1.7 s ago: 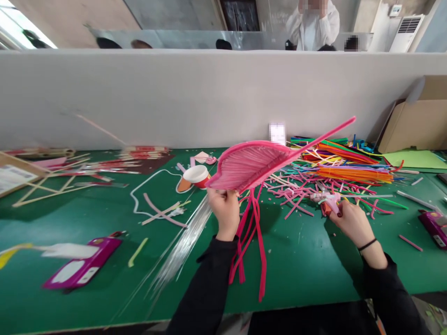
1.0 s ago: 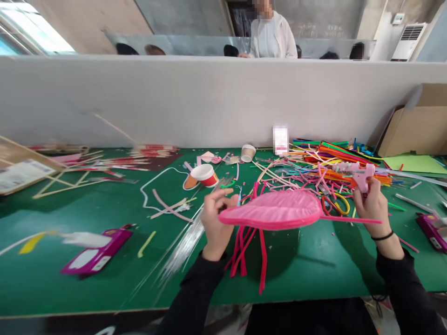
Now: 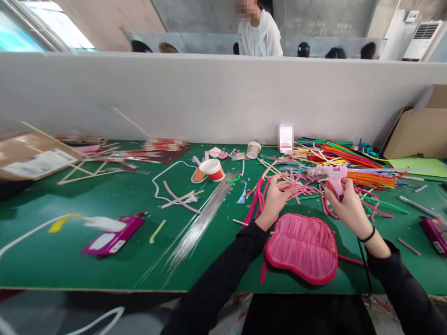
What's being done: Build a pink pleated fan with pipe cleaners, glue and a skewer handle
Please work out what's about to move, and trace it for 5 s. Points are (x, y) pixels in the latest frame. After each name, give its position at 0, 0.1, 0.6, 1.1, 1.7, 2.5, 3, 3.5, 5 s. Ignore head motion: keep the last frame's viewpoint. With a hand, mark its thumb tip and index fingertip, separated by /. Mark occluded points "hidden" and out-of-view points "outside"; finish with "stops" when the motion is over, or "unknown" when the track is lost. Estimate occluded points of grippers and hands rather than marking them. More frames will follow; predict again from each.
pink pleated fan with skewer handle: (302, 248) (302, 248) (302, 248) (299, 240) (299, 237) (296, 238) stops
pink hot glue gun: (334, 177) (336, 178) (360, 209) (350, 217) (336, 223) (311, 235) (312, 235) (315, 235) (326, 232)
left hand: (300, 187)/(288, 176) (298, 188)/(286, 178) (274, 216)/(275, 205) (262, 234)/(262, 229) (265, 237)/(265, 231) (266, 238)/(265, 229) stops
right hand: (325, 189)/(336, 185) (327, 189)/(339, 185) (341, 215)/(359, 218) (339, 229)/(357, 239) (326, 232)/(339, 240) (307, 246)/(313, 250) (308, 246)/(314, 250) (315, 247)/(317, 247) (327, 244)/(329, 246)

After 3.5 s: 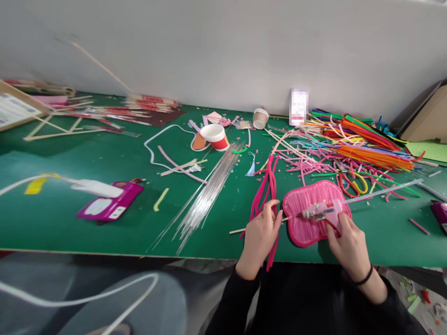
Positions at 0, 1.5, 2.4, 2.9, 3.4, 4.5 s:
pink hot glue gun: (330, 211) (342, 209) (349, 207) (347, 208) (347, 208) (355, 207)
right hand: (331, 223)/(332, 223) (344, 221)/(344, 222) (344, 214)/(353, 221) (343, 217)/(350, 220) (345, 218)/(351, 223) (354, 218)/(357, 222)

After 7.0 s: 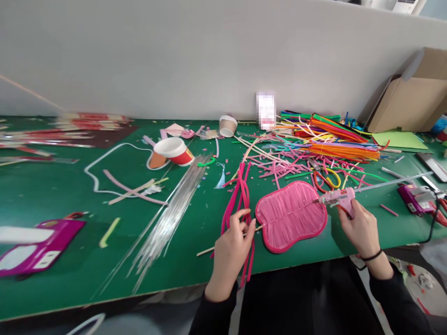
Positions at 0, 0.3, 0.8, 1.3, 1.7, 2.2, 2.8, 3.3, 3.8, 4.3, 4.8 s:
pink pleated fan with skewer handle: (291, 217) (291, 216) (291, 216) (292, 218) (268, 209) (252, 207) (203, 182) (203, 181) (211, 181) (201, 178) (267, 207)
pink hot glue gun: (343, 198) (347, 197) (351, 196) (364, 192) (371, 189) (373, 194) (371, 201) stops
deep pink pipe cleaner: hidden hidden hidden hidden hidden hidden hidden (251, 212) (261, 210) (271, 199) (380, 195)
left hand: (254, 220)/(248, 213) (254, 220)/(248, 213) (253, 220)/(248, 214) (254, 221)/(247, 214) (227, 222)/(212, 216) (212, 222)/(197, 217) (161, 230)/(142, 231) (164, 237)/(142, 233) (175, 233)/(153, 228) (165, 235)/(140, 233) (218, 224)/(208, 220)
right hand: (341, 207)/(346, 212) (344, 206)/(349, 211) (348, 205)/(352, 210) (354, 199)/(362, 205) (358, 193)/(365, 197) (355, 189)/(369, 191) (248, 229)/(253, 233) (254, 201)/(258, 206) (253, 192)/(256, 196) (258, 188)/(262, 179) (390, 187)/(385, 184)

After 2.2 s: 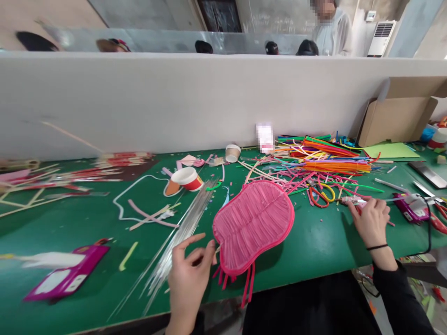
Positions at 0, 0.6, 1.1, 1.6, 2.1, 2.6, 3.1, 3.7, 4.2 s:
pink pleated fan with skewer handle: (253, 225) (202, 207) (201, 206) (209, 205) (199, 204) (263, 226) (276, 237) stops
pink hot glue gun: (358, 203) (348, 208) stops
deep pink pipe cleaner: hidden hidden (252, 230) (261, 227) (268, 215) (360, 203) (350, 191) (286, 224) (286, 214)
left hand: (216, 240)/(203, 237) (173, 250)/(157, 252) (174, 257)/(157, 254) (184, 253)/(166, 249) (176, 255)/(155, 253) (221, 242)/(212, 240) (239, 243)/(235, 236) (245, 257)/(242, 239) (237, 256)/(235, 241)
right hand: (348, 200)/(363, 201) (249, 247)/(254, 251) (255, 219)/(258, 224) (253, 211)/(255, 214) (255, 206)/(260, 198) (364, 195)/(363, 193) (345, 201)/(347, 196) (274, 227)/(282, 229) (304, 207)/(303, 209)

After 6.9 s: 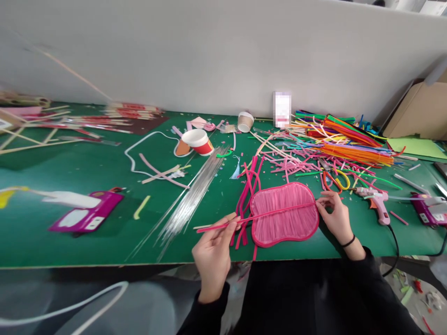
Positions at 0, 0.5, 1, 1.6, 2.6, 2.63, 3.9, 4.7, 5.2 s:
deep pink pipe cleaner: (270, 214) (270, 214) (269, 213) (271, 213) (272, 214) (272, 214) (276, 213) (279, 212) (280, 212)
right hand: (318, 203)/(322, 195) (318, 203)/(322, 193) (321, 206)/(318, 205) (314, 209)/(303, 207) (302, 219)/(295, 208) (302, 219)/(295, 208) (282, 226)/(279, 210) (272, 230)/(268, 213) (266, 233)/(265, 215)

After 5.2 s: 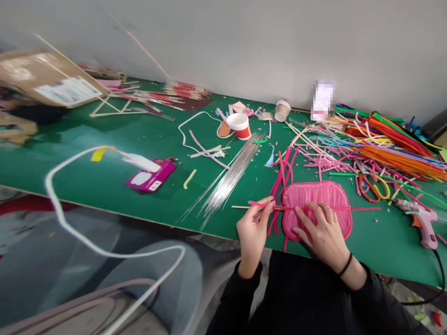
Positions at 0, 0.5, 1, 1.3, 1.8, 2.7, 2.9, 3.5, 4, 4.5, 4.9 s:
right hand: (296, 226)/(297, 208) (289, 226)/(290, 207) (286, 226)/(286, 206) (290, 225)/(292, 206) (351, 207)/(349, 207) (353, 205)/(349, 203) (350, 206)/(345, 204) (344, 205)/(343, 206) (349, 206)/(347, 205) (371, 198)/(366, 205) (358, 207)/(358, 212)

